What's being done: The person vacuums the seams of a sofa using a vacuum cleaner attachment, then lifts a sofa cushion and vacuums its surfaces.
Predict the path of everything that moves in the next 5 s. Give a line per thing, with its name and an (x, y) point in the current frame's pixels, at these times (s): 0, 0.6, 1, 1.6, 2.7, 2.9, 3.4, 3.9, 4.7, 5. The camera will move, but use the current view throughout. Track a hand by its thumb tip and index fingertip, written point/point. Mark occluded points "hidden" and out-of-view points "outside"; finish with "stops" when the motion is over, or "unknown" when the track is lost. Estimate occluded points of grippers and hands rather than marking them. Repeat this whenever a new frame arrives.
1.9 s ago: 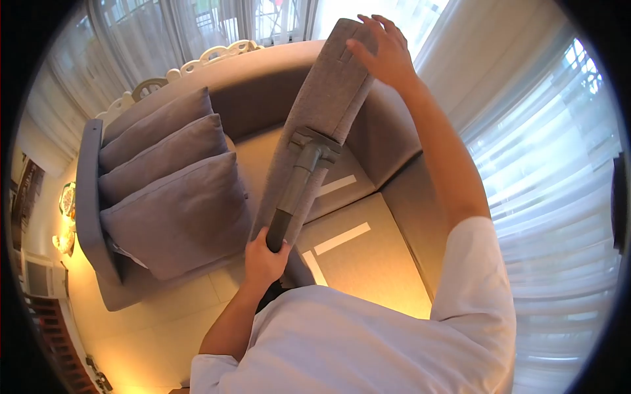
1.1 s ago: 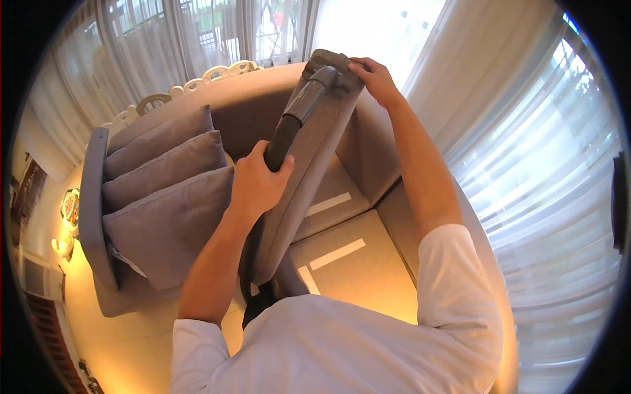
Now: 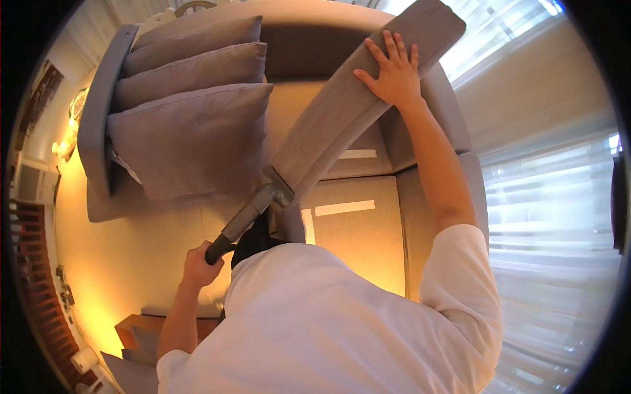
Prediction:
gray vacuum wand with brush attachment: (248, 216) (269, 210) (272, 192) (289, 195) (269, 211) (267, 161) (242, 156) (270, 119) (301, 114) (305, 117)
gray sofa seat cushion: (350, 106) (357, 108) (364, 109) (372, 105) (366, 89) (344, 82) (312, 112) (310, 109) (336, 99) (339, 95)
left hand: (220, 259)/(214, 249) (243, 248)/(238, 239) (245, 238)/(238, 227) (253, 240)/(247, 226) (246, 249)/(240, 241) (245, 229)/(237, 223) (230, 227)/(220, 222) (251, 183)/(241, 179) (271, 174)/(260, 169) (279, 177)/(269, 172)
right hand: (356, 71)/(367, 41) (380, 60)/(386, 37) (375, 62)/(391, 35) (373, 66)/(397, 39) (342, 144)/(343, 158) (379, 76)/(365, 93) (362, 68)/(354, 74) (335, 46)/(329, 56) (393, 11)/(388, 29) (354, 41)/(357, 33)

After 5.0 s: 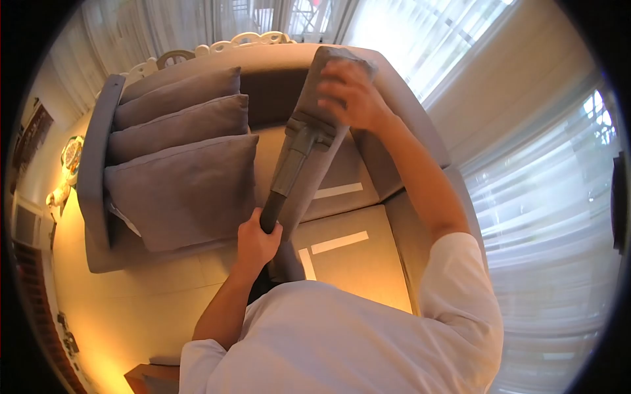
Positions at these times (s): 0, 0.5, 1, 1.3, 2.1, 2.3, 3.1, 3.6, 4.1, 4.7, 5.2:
gray vacuum wand with brush attachment: (293, 165) (309, 160) (312, 150) (304, 152) (280, 199) (318, 144) (327, 167) (268, 216) (329, 119) (261, 250) (308, 204)
gray sofa seat cushion: (320, 143) (333, 134) (337, 137) (340, 136) (339, 139) (338, 148) (331, 143) (343, 122) (326, 142) (332, 143) (329, 138)
left hand: (277, 221)/(268, 218) (289, 213)/(280, 210) (292, 203)/(282, 201) (288, 205)/(276, 204) (265, 244)/(256, 238) (300, 191)/(290, 183) (304, 208)/(295, 202) (252, 254)/(245, 247) (307, 167)/(299, 156) (247, 280)/(241, 272) (287, 237)/(281, 230)
right hand: (327, 93)/(329, 85) (346, 87)/(347, 80) (349, 105)/(347, 100) (358, 76)/(356, 67) (383, 52)/(386, 50) (383, 53)/(386, 53) (375, 47)/(380, 47) (381, 45)/(382, 48) (372, 60)/(371, 62) (391, 55)/(390, 55) (390, 51)/(390, 52)

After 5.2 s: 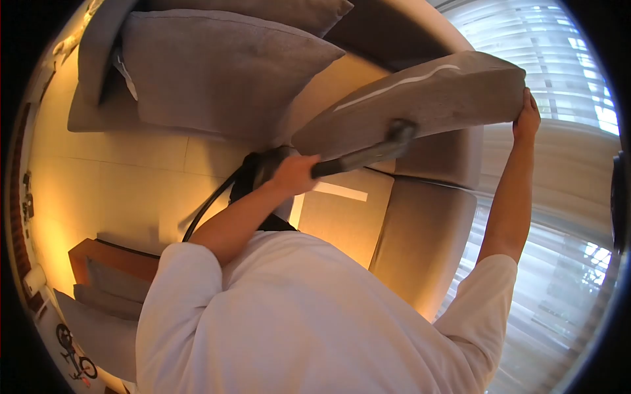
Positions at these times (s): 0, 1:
gray vacuum wand with brush attachment: (363, 157) (280, 158)
left hand: (320, 178)/(317, 167) (255, 186)/(249, 175)
right hand: (527, 89)/(522, 86) (405, 132)/(413, 139)

